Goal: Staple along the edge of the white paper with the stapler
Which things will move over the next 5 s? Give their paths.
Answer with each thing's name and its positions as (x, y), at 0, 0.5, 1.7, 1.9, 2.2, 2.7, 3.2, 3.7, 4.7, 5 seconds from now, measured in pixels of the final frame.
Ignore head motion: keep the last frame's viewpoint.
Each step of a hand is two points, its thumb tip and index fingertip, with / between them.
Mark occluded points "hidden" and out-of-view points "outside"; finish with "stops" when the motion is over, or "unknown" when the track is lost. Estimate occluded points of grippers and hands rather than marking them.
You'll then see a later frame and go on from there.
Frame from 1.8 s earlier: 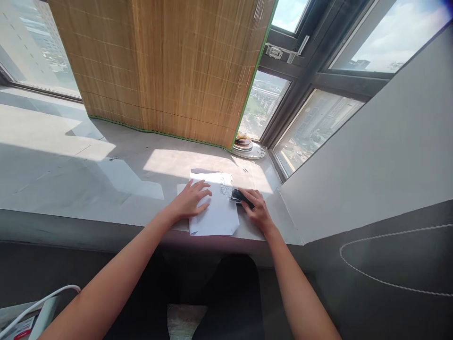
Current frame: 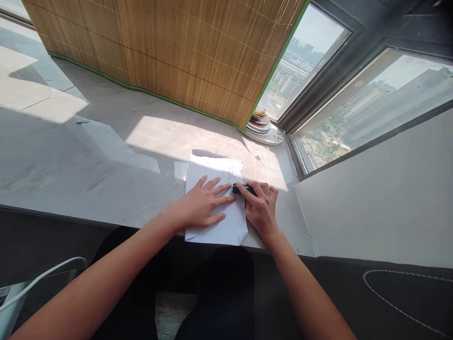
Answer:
black stapler with orange button: (244, 190) (256, 184) (253, 195) (253, 195) (253, 195) (253, 195) (253, 195) (253, 195) (215, 189) (215, 189)
white paper sheets: (216, 198) (216, 198) (216, 198) (249, 201) (219, 195) (151, 182) (200, 190) (211, 195) stops
left hand: (225, 215)/(236, 200) (224, 214)/(232, 200) (108, 157)/(105, 143) (107, 156)/(106, 143) (105, 156)/(106, 145) (90, 148)/(104, 146) (93, 151)/(103, 148) (180, 190)/(189, 182) (178, 189)/(187, 178) (175, 189)/(186, 179)
right hand: (250, 195)/(236, 183) (260, 189)/(262, 172) (276, 177)/(271, 170) (254, 167)/(253, 158) (219, 159)/(219, 147) (152, 142)/(160, 128) (205, 156)/(211, 142) (235, 168)/(226, 176) (237, 196)/(228, 196) (239, 194)/(229, 194)

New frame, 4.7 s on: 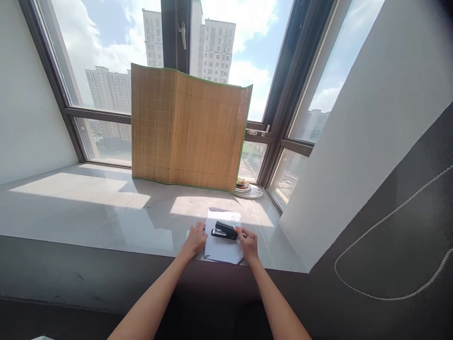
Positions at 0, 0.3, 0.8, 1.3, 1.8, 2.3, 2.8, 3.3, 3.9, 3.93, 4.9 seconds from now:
black stapler with orange button: (225, 230) (225, 231) (219, 230) (199, 238) (223, 233) stops
small strip of staples: hidden hidden hidden hidden (191, 237) (224, 227) (253, 217) (250, 207) hidden hidden hidden
left hand: (203, 234)/(208, 227) (202, 234)/(207, 227) (189, 226)/(194, 221) (184, 227)/(190, 223) (188, 227)/(197, 222) (204, 224)/(220, 223) (190, 228)/(181, 221) (189, 228)/(182, 223) (193, 208)/(197, 210) (193, 209)/(196, 211) (203, 223)/(209, 217)
right hand: (237, 228)/(234, 232) (238, 227)/(234, 231) (222, 233)/(219, 228) (209, 245)/(199, 241) (221, 235)/(225, 228) (211, 240)/(211, 235) (252, 218)/(251, 219) (251, 212)/(250, 212) (249, 225)/(247, 226) (249, 225)/(247, 226) (224, 239)/(223, 228)

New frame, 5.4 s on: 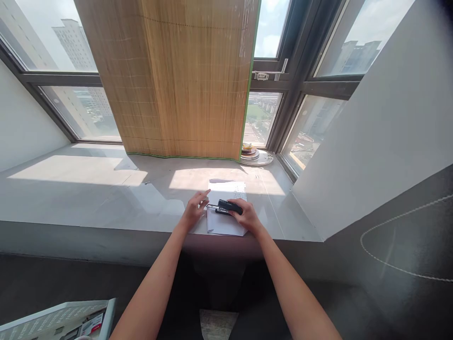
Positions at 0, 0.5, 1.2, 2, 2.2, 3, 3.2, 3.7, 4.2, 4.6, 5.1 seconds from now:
black stapler with orange button: (229, 208) (230, 206) (237, 204) (240, 204) (262, 200) (236, 190) (232, 190) (228, 189) (229, 189) (236, 187) (256, 189)
left hand: (207, 200)/(212, 191) (212, 206)/(214, 204) (214, 207)/(216, 207) (215, 210)/(214, 205) (216, 208)/(218, 203) (239, 220)/(244, 208) (239, 221)/(244, 208) (239, 220)/(244, 207) (239, 220)/(244, 207) (238, 219)/(243, 207) (225, 201)/(230, 200)
right hand: (229, 211)/(226, 202) (229, 211)/(226, 202) (233, 208)/(232, 200) (239, 212)/(237, 203) (262, 206)/(262, 199) (254, 200)/(247, 192) (254, 199)/(246, 191) (254, 199)/(243, 192) (255, 202)/(242, 195) (258, 198)/(251, 189) (262, 194)/(265, 192)

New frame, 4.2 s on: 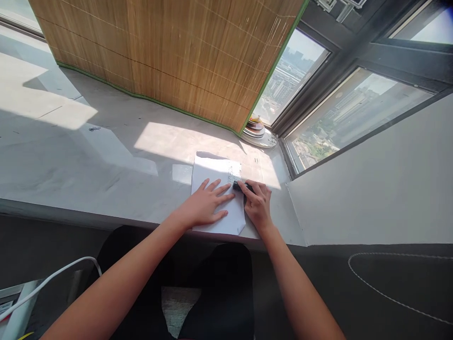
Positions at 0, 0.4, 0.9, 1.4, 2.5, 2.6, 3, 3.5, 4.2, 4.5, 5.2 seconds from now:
black stapler with orange button: (244, 187) (263, 187) (332, 218) hidden hidden hidden hidden hidden hidden hidden (230, 280)
white paper sheets: (217, 194) (217, 194) (217, 194) (217, 194) (219, 193) (202, 191) (165, 188) (209, 197) (217, 199) (215, 203) (215, 203)
left hand: (227, 213)/(236, 197) (226, 211)/(234, 196) (216, 187)/(221, 185) (163, 170)/(164, 160) (142, 158)/(138, 148) (138, 155)/(137, 148) (124, 148)/(135, 152) (128, 152)/(135, 151) (197, 191)/(201, 185) (193, 191)/(199, 183) (187, 187)/(195, 179)
right hand: (250, 193)/(237, 181) (256, 190)/(250, 176) (261, 185)/(264, 183) (216, 188)/(219, 186) (219, 159)/(227, 150) (202, 155)/(212, 146) (166, 148)/(177, 134) (212, 162)/(222, 151) (223, 165)/(227, 154) (221, 197)/(224, 191) (236, 199)/(231, 203)

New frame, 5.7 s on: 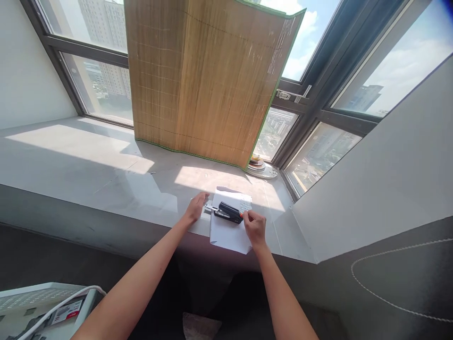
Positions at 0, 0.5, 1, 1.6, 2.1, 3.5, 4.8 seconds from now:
black stapler with orange button: (229, 212) (211, 205) (209, 204) (235, 216) stops
left hand: (205, 193)/(210, 195) (186, 189)/(198, 187) (187, 190)/(196, 186) (185, 189)/(199, 187) (190, 187)/(204, 192) (203, 177)/(207, 175) (207, 204)/(214, 202)
right hand: (244, 209)/(247, 220) (220, 207)/(216, 203) (219, 209)/(211, 202) (212, 204)/(207, 201) (195, 203)/(189, 205) (261, 201)/(260, 201) (231, 219)/(234, 211)

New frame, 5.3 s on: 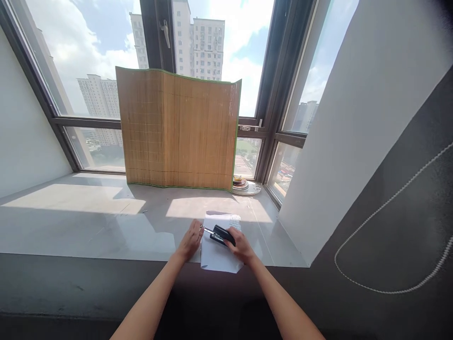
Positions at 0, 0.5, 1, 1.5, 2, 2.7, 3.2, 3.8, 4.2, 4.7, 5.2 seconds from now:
black stapler with orange button: (223, 236) (221, 238) (221, 239) (221, 239) (221, 239) (230, 235) (231, 253) (253, 233) (243, 226) (239, 225) (238, 226)
left hand: (203, 227)/(204, 230) (204, 233)/(208, 231) (207, 236)/(209, 236) (208, 236)/(209, 237) (209, 237)/(210, 238) (208, 242)/(210, 243) (218, 254)/(219, 244) (221, 240)/(222, 231) (232, 247)/(234, 237) (237, 251)/(239, 237) (237, 250)/(239, 237)
right hand: (225, 240)/(224, 238) (225, 243)/(224, 240) (224, 244)/(223, 241) (224, 244)/(223, 240) (224, 244)/(222, 240) (234, 234)/(230, 231) (236, 253)/(233, 249) (256, 233)/(252, 228) (248, 230)/(240, 222) (243, 227)/(235, 221) (242, 228)/(234, 223)

